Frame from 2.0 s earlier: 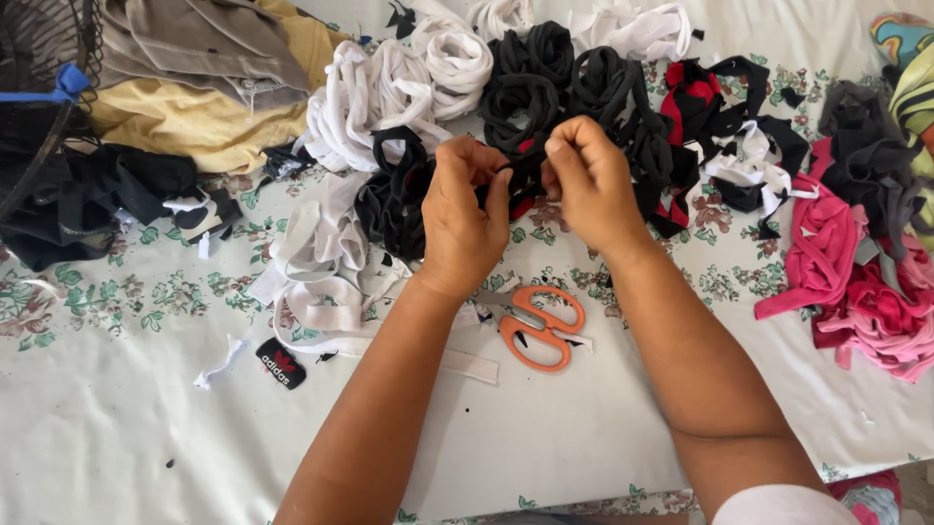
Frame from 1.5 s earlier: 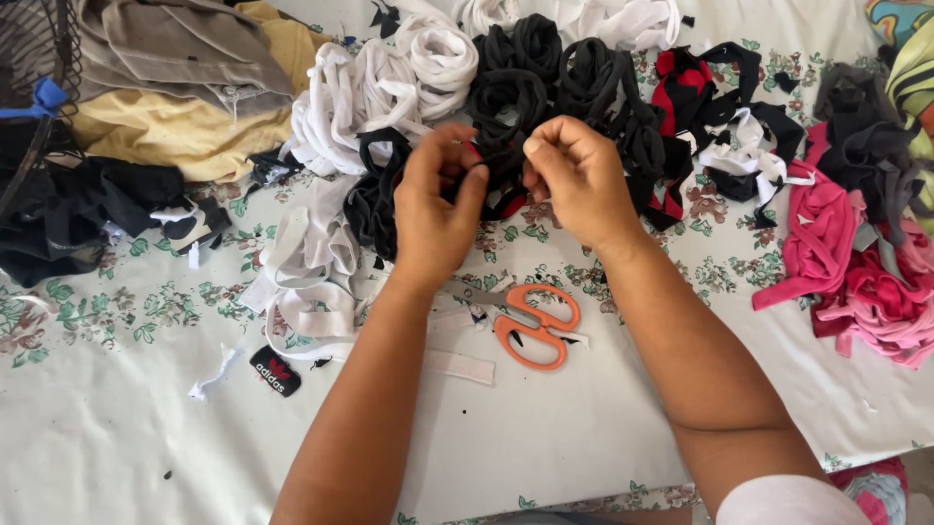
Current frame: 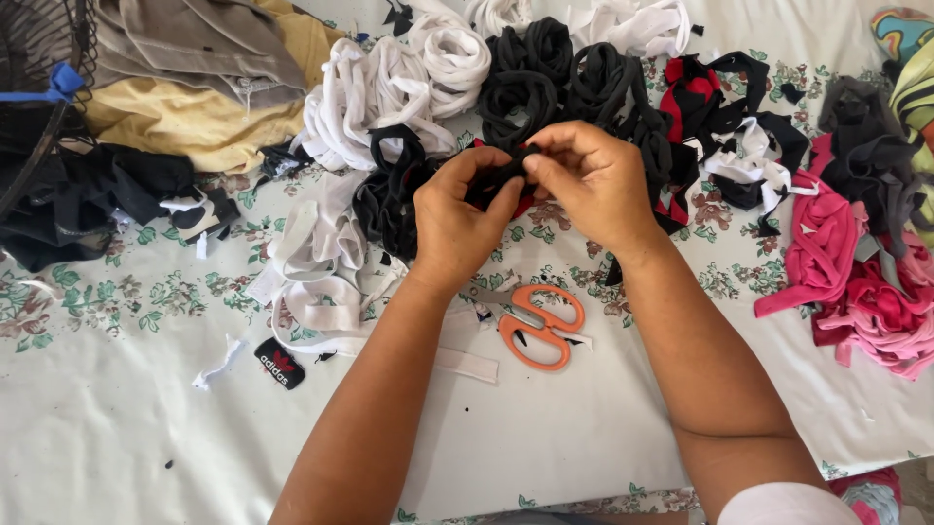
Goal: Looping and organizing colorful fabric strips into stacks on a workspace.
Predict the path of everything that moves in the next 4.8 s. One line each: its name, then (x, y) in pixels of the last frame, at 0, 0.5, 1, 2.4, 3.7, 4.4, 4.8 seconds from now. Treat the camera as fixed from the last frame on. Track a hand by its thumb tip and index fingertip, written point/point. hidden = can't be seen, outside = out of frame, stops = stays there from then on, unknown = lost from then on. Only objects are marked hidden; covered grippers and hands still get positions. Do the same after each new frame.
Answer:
black fabric strip with red patches: (508, 172) (509, 169) (508, 168) (527, 178) (509, 170) (528, 184) (511, 189)
left hand: (517, 182)/(503, 157) (499, 177)/(498, 161) (491, 170)/(503, 174) (491, 176)/(499, 193) (432, 143)/(429, 165) (512, 181)/(514, 173) (495, 167)/(493, 166)
right hand: (530, 165)/(529, 152) (529, 164)/(532, 154) (525, 164)/(532, 148) (586, 127)/(578, 137) (588, 156)/(581, 154) (549, 162)/(551, 168) (528, 168)/(536, 137)

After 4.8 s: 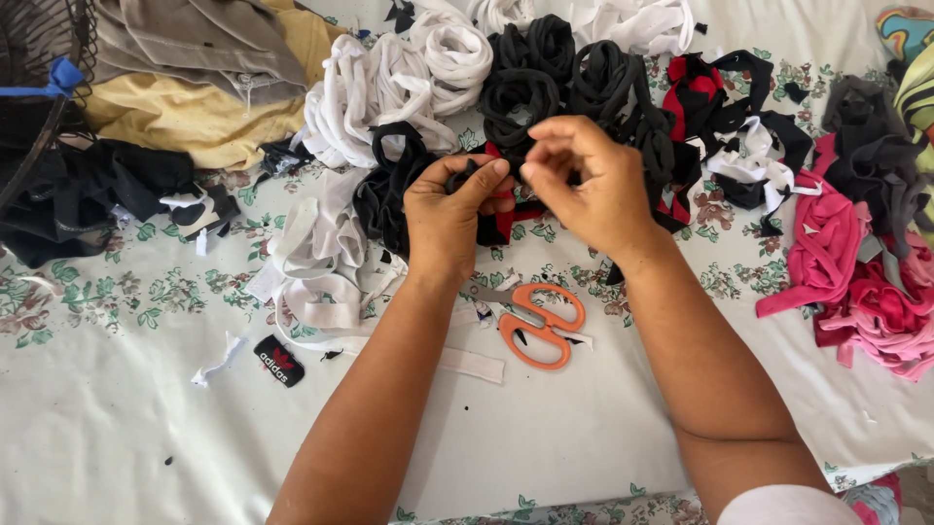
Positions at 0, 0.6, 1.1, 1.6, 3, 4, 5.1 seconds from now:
black fabric strip with red patches: (511, 187) (533, 171) (532, 175) (538, 168) (517, 178) (517, 186) (518, 195)
left hand: (495, 165)/(493, 164) (509, 174)/(506, 169) (518, 189)/(504, 156) (509, 176)/(513, 184) (502, 181)/(500, 177) (504, 183)/(502, 168) (495, 176)/(506, 181)
right hand: (528, 166)/(536, 135) (570, 144)/(599, 117) (570, 147)/(563, 143) (608, 117)/(610, 114) (525, 186)/(528, 167) (532, 187)/(529, 180) (533, 177)/(524, 174)

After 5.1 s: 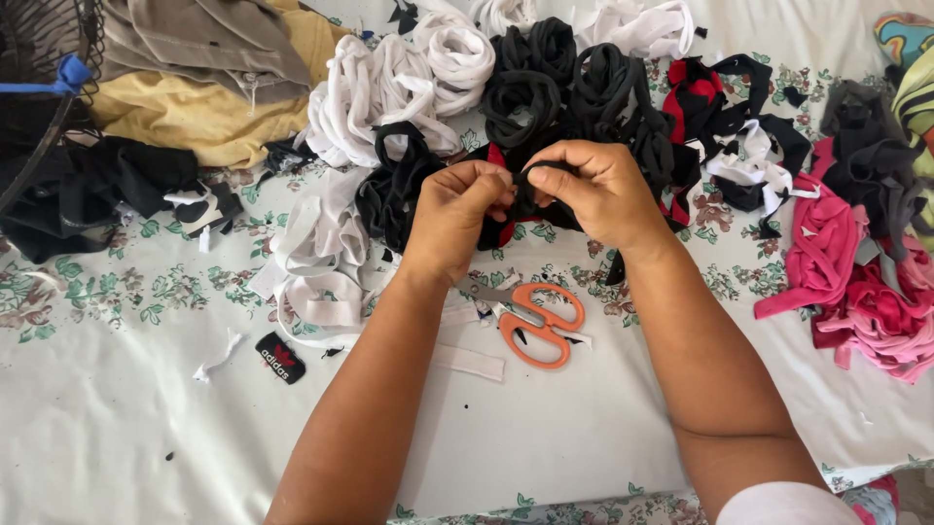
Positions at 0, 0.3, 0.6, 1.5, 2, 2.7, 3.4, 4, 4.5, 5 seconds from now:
black fabric strip with red patches: (521, 193) (527, 193) (533, 201) (526, 199) (534, 195) (523, 186) (525, 163) (534, 183) (518, 175) (503, 187)
left hand: (499, 173)/(509, 178) (514, 171)/(514, 155) (523, 190)/(520, 172) (501, 180)/(498, 172) (517, 195)/(518, 180) (513, 183)/(509, 180) (475, 152)/(479, 155) (473, 147)/(461, 151) (429, 128)/(425, 153) (444, 128)/(440, 144)
right hand: (536, 174)/(528, 172) (537, 159)/(530, 163) (547, 157)/(539, 181) (543, 203)/(535, 194) (538, 178)/(529, 163) (535, 176)/(529, 139) (590, 144)/(582, 132) (608, 113)/(614, 101) (663, 99)/(666, 99) (521, 186)/(519, 170)

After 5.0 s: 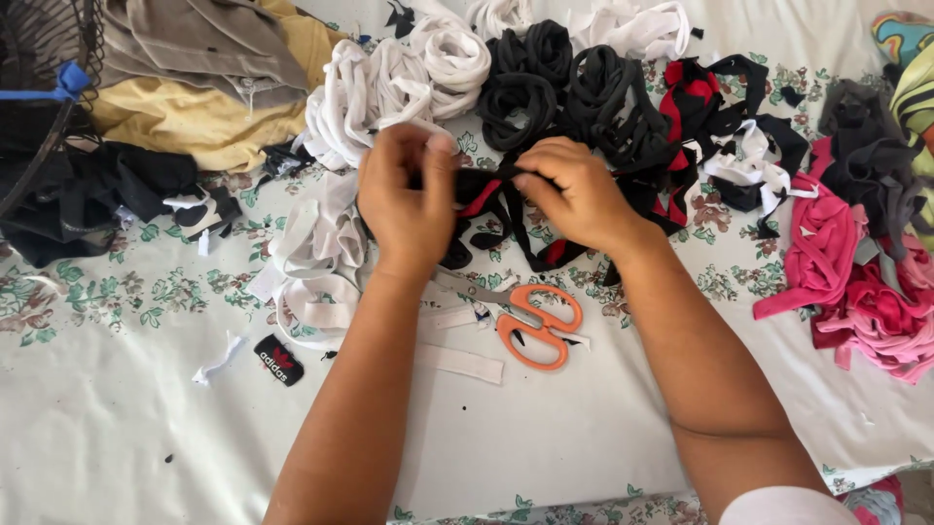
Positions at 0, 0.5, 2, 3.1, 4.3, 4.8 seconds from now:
black fabric strip with red patches: (499, 187) (582, 205) (553, 144) (569, 192) (504, 193) (512, 194)
left hand: (439, 129)/(435, 145) (574, 211)/(550, 247) (454, 137)/(469, 169) (540, 210)/(550, 244) (524, 211)/(512, 173) (531, 218)/(535, 194)
right hand: (517, 185)/(516, 169) (585, 125)/(606, 167) (650, 100)/(654, 155) (604, 121)/(614, 165) (510, 181)/(530, 182) (513, 180)/(513, 183)

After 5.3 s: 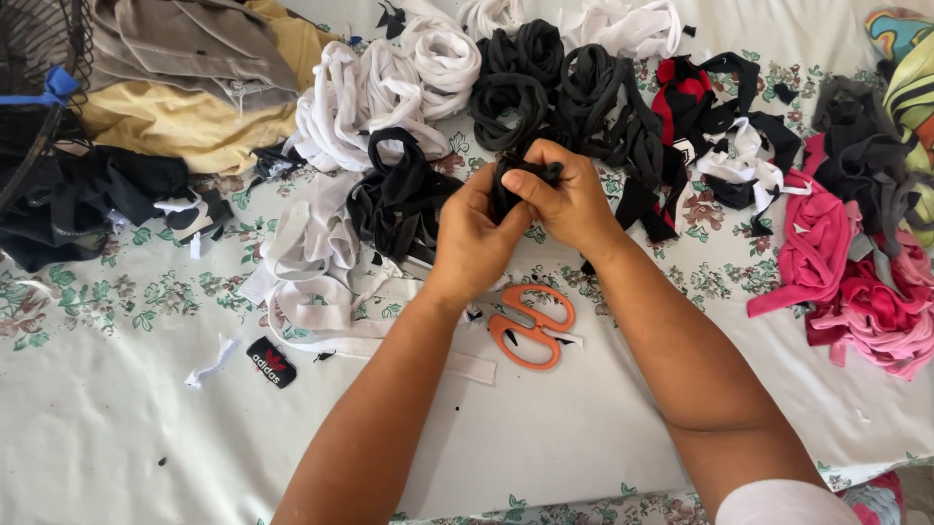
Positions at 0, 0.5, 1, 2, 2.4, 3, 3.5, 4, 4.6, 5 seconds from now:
black fabric strip with red patches: (511, 184) (520, 196) (527, 192) (481, 152) (481, 167) (488, 190) (446, 156) (468, 203) (475, 192) (486, 192)
left hand: (534, 210)/(529, 175) (532, 221)/(532, 209) (538, 220)/(549, 215) (477, 178)/(485, 145) (426, 168)/(467, 152) (449, 158)/(523, 192) (420, 141)/(444, 122) (416, 149)/(457, 198) (436, 149)/(480, 192) (447, 146)/(482, 190)
right hand: (509, 173)/(527, 188) (519, 187)/(545, 185) (555, 168)/(530, 178) (514, 172)/(493, 136) (576, 140)/(572, 156) (574, 141)/(565, 161) (503, 190)/(500, 188) (500, 209)/(474, 166) (498, 212)/(476, 199) (492, 211)/(475, 167)

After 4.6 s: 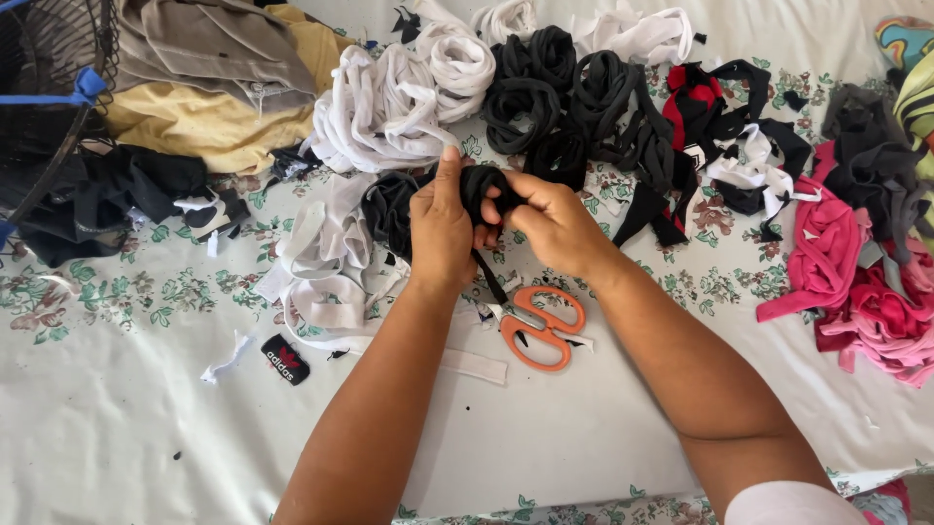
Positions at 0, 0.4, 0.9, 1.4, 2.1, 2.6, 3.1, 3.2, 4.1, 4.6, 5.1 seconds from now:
black fabric strip with red patches: (485, 194) (496, 194) (500, 184) (516, 149) (465, 139) stops
black, red and white printed fabric strip: (693, 102) (693, 102) (693, 102) (693, 102) (693, 102) (693, 102) (722, 124) (751, 138) (467, 231) (560, 234) (562, 257)
left hand: (448, 150)/(490, 194) (459, 147)/(493, 192) (482, 155)/(499, 175) (423, 153)/(413, 140) (460, 185)/(473, 162) (461, 179)/(466, 167) (451, 173)/(456, 161) (465, 179)/(470, 169) (473, 175)/(480, 163) (556, 281)/(548, 260) (534, 236)/(529, 226)
right hand: (507, 214)/(486, 200) (502, 212)/(486, 169) (510, 198)/(498, 164) (528, 159)/(546, 122) (512, 157)/(519, 139) (702, 157)/(706, 148) (753, 148)/(749, 142) (801, 151)/(787, 152) (538, 254)/(533, 251) (643, 152)/(631, 122) (544, 229)/(538, 199)

